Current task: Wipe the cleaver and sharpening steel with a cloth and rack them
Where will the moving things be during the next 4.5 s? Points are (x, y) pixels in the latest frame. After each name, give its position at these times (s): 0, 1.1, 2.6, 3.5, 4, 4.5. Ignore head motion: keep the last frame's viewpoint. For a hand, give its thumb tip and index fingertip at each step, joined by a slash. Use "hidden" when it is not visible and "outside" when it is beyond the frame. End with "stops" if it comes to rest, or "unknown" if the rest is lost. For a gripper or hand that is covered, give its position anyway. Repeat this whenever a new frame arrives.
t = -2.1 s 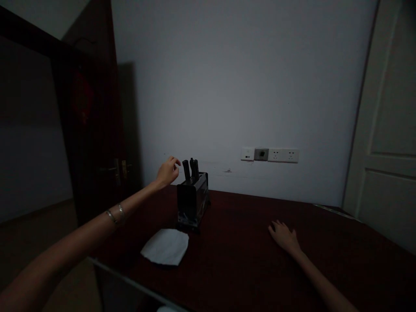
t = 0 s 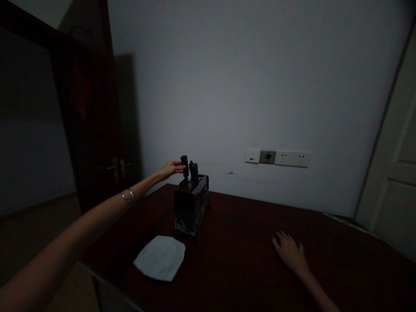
steel cleaver with black handle: (185, 172) (181, 164) (188, 157) (261, 187) (266, 196) (266, 201)
left hand: (186, 168)/(188, 165) (185, 144)/(185, 145) (190, 118)/(195, 118) (266, 186)/(272, 180) (263, 197)/(274, 190) (266, 227)/(279, 222)
right hand: (274, 240)/(277, 234) (275, 240)/(277, 234) (277, 206)/(273, 210) (271, 189)/(258, 202) (272, 193)/(265, 195) (268, 195)/(263, 208)

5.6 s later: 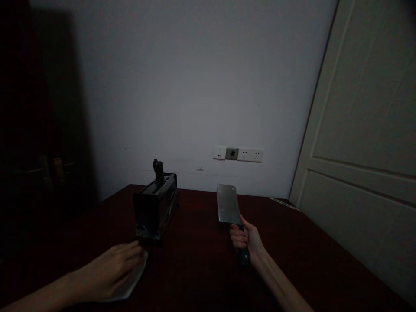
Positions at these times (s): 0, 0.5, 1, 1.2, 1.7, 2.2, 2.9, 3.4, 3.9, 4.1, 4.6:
white cloth: (129, 280) (116, 274) (147, 261) (200, 249) (225, 215) (232, 222) (231, 208) (225, 205) (230, 213) (229, 212) (232, 217)
steel cleaver with black handle: (230, 213) (230, 221) (229, 223) (226, 224) (227, 236) (238, 243) (232, 232) (226, 232) (231, 235) (231, 235) (239, 241)
left hand: (129, 263)/(145, 261) (104, 258)/(106, 254) (147, 245)/(146, 246) (196, 225)/(196, 222) (224, 199)/(228, 195) (236, 224)/(238, 205) (236, 212)/(232, 192) (230, 208)/(228, 191) (234, 218)/(233, 198) (234, 217)/(234, 198) (236, 224)/(237, 201)
right hand: (238, 216)/(239, 229) (238, 226)/(237, 238) (238, 227)/(236, 240) (233, 226)/(233, 243) (234, 231)/(232, 246) (236, 227)/(236, 244) (239, 228)/(235, 243) (235, 231)/(233, 247) (236, 230)/(234, 244) (237, 229)/(235, 244) (238, 228)/(237, 243)

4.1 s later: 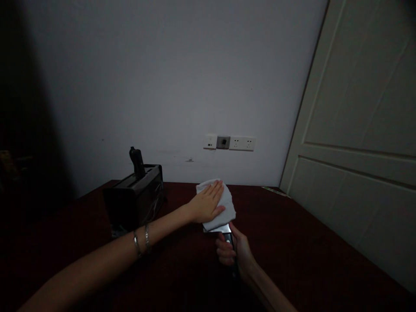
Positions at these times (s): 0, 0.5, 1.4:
white cloth: (220, 205) (222, 209) (213, 195)
steel cleaver with black handle: (221, 230) (230, 236) (220, 223)
left hand: (225, 209)/(224, 188) (227, 217)/(228, 192) (219, 199)/(218, 179)

